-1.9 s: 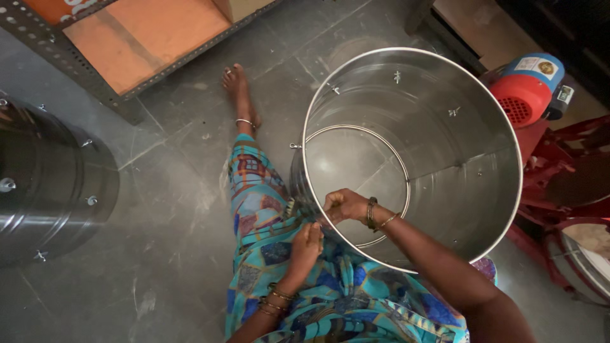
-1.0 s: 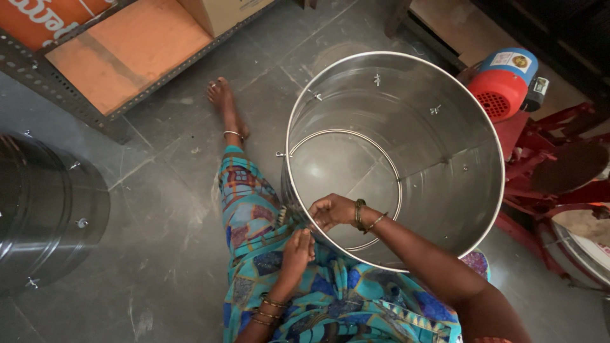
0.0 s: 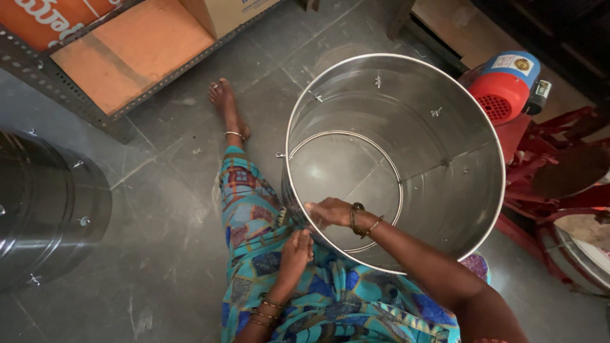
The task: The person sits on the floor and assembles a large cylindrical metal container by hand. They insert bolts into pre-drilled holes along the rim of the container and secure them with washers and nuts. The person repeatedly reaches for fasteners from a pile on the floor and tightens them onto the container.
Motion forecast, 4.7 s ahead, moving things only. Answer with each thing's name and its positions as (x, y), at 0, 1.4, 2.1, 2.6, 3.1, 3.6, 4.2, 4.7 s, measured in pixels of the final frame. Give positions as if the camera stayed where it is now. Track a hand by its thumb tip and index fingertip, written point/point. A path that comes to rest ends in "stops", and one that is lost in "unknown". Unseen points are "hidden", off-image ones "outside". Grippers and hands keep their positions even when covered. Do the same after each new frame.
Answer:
right hand: (307, 204)/(316, 223) (303, 210)/(323, 227) (303, 201)/(311, 226) (301, 197)/(301, 218) (303, 200)/(304, 219) (307, 210)/(309, 224) (308, 228)/(310, 233) (315, 230)/(312, 235)

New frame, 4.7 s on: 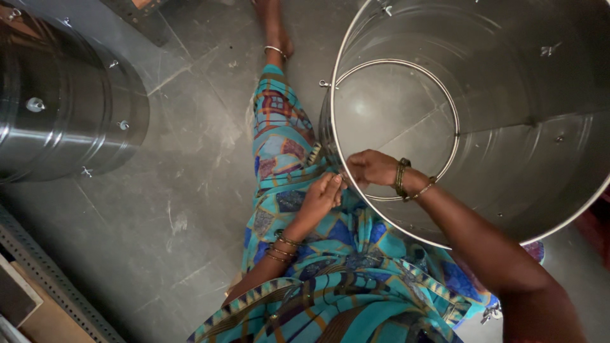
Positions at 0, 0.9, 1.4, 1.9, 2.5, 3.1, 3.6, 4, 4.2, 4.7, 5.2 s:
large open steel drum: (448, 110) (452, 109) (451, 111) (447, 111) (446, 115) (443, 105) (487, 139) (493, 131) (493, 132) (452, 109) (446, 99)
eye bolt with wing nut: (342, 174) (340, 174) (338, 171) (335, 173) (338, 174) (369, 169) stops
left hand: (338, 177)/(343, 190) (336, 177)/(342, 187) (335, 178)/(343, 172) (333, 177)/(341, 177) (328, 176)/(335, 176) (322, 163)/(310, 152) (375, 160)/(362, 127) (370, 144)/(360, 116) (368, 145)/(360, 120) (365, 148)/(359, 131) (361, 144)/(357, 130)
right hand: (350, 175)/(345, 180) (341, 168)/(350, 180) (340, 169)/(341, 171) (340, 175)/(338, 172) (336, 163)/(341, 171) (580, 164)/(564, 145) (494, 300)/(487, 293) (480, 279)/(464, 264) (476, 277)/(463, 262) (428, 262)/(435, 254) (437, 269)/(434, 269)

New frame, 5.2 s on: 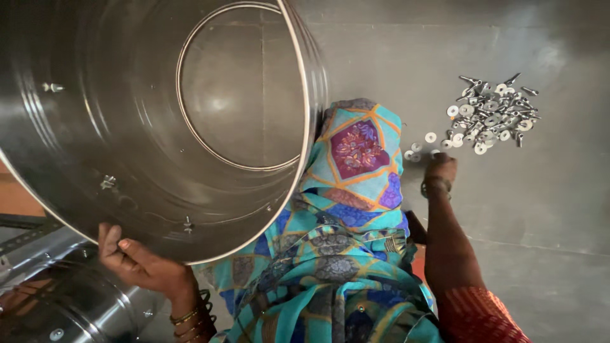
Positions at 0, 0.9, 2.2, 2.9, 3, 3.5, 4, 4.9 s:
large open steel drum: (176, 105) (185, 91) (175, 81) (173, 77) (172, 77) (171, 92) (150, 146) (155, 186)
flat metal washer: hidden hidden hidden hidden hidden (434, 164) (384, 147) (275, 263)
left hand: (122, 240)/(118, 228) (120, 229)/(121, 218) (115, 229)/(119, 217) (115, 223)/(118, 213) (114, 225)/(116, 213) (124, 219)/(129, 210) (143, 261)/(139, 252) (256, 268)/(261, 258)
right hand: (431, 151)/(431, 152) (441, 156)/(446, 152) (436, 148)/(446, 156) (471, 151)/(482, 153) (469, 150)/(481, 154) (439, 154)/(442, 154) (388, 150)/(388, 142) (277, 262)/(272, 254)

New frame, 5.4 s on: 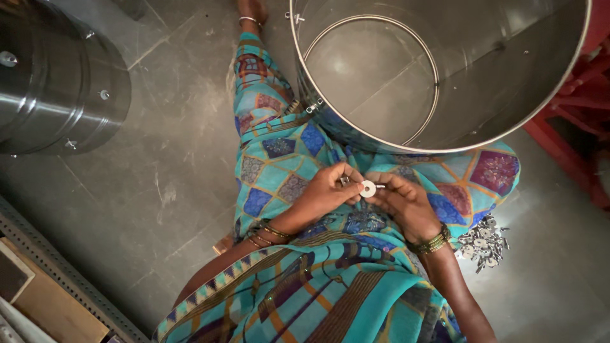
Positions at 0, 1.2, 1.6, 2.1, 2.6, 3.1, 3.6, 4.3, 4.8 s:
large open steel drum: (421, 52) (421, 52) (421, 52) (416, 48) (406, 44) (403, 41) stops
steel eye bolt: (379, 187) (367, 182) (369, 191) (372, 187) (373, 159) (365, 147) (367, 146) (363, 138) (362, 138)
flat metal washer: (368, 189) (366, 180) (369, 186) (372, 184) (373, 161) (365, 149) (367, 145) (363, 137) (362, 137)
left hand: (362, 186)/(360, 181) (360, 181)/(362, 178) (364, 184)/(365, 181) (361, 126)/(361, 137) (339, 102)/(343, 120) (362, 159)/(352, 154) (364, 153)/(357, 152) (362, 140)/(362, 146) (361, 140)/(365, 147)
right hand: (381, 190)/(370, 180) (369, 189)/(371, 182) (373, 200)/(375, 194) (377, 194)/(378, 176) (377, 167)/(378, 159) (369, 151)/(373, 146) (374, 146)/(386, 145) (375, 156)/(376, 151) (359, 155)/(364, 149)

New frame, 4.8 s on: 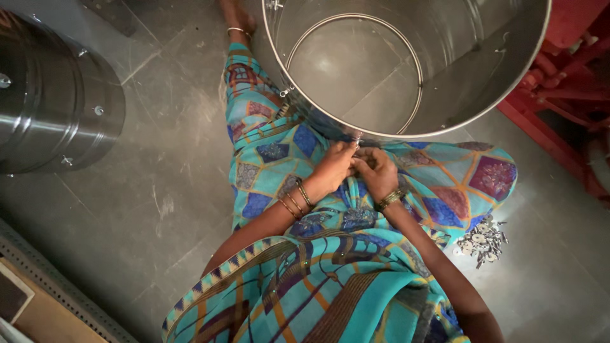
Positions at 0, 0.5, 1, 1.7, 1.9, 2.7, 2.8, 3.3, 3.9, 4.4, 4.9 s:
large open steel drum: (391, 50) (391, 50) (385, 40) (395, 39) (393, 38) (430, 47) (425, 44) (415, 35) (414, 18) (411, 8) (416, 7)
steel eye bolt: (356, 142) (357, 141) (354, 138) (308, 115) (305, 110) (312, 110) (313, 110) (317, 110) (319, 102) stops
small metal wing nut: hidden hidden (460, 102) (382, 132) (375, 128) (391, 131) (386, 131) (369, 97) (333, 87) (332, 79) (327, 84)
left hand: (355, 144)/(359, 151) (354, 144)/(356, 149) (353, 139)/(354, 139) (305, 113)/(309, 120) (305, 105)/(309, 117) (312, 112)/(315, 120) (311, 111)/(315, 117) (314, 110)/(313, 112) (313, 103)/(316, 107) (312, 97)/(314, 102) (311, 99)/(311, 107)
right hand: (354, 160)/(358, 154) (371, 166)/(376, 164) (455, 103)/(462, 99) (379, 133)/(387, 129) (374, 130)/(378, 126) (389, 135)/(394, 130) (386, 135)/(390, 130) (372, 99)/(375, 99) (335, 84)/(338, 84) (329, 92)/(323, 85) (321, 87)/(319, 91)

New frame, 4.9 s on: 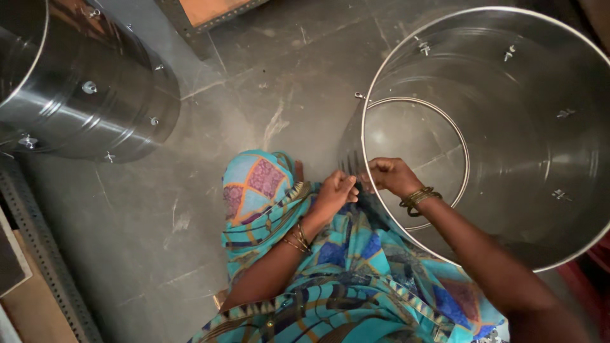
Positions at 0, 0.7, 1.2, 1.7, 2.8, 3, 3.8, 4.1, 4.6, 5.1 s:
right hand: (366, 173)/(363, 175) (368, 171)/(365, 180) (378, 154)/(371, 172) (387, 147)/(369, 158) (367, 167)/(364, 180) (371, 164)/(365, 183) (373, 160)/(365, 182) (371, 163)/(365, 190) (367, 170)/(360, 175) (364, 179)/(365, 182)

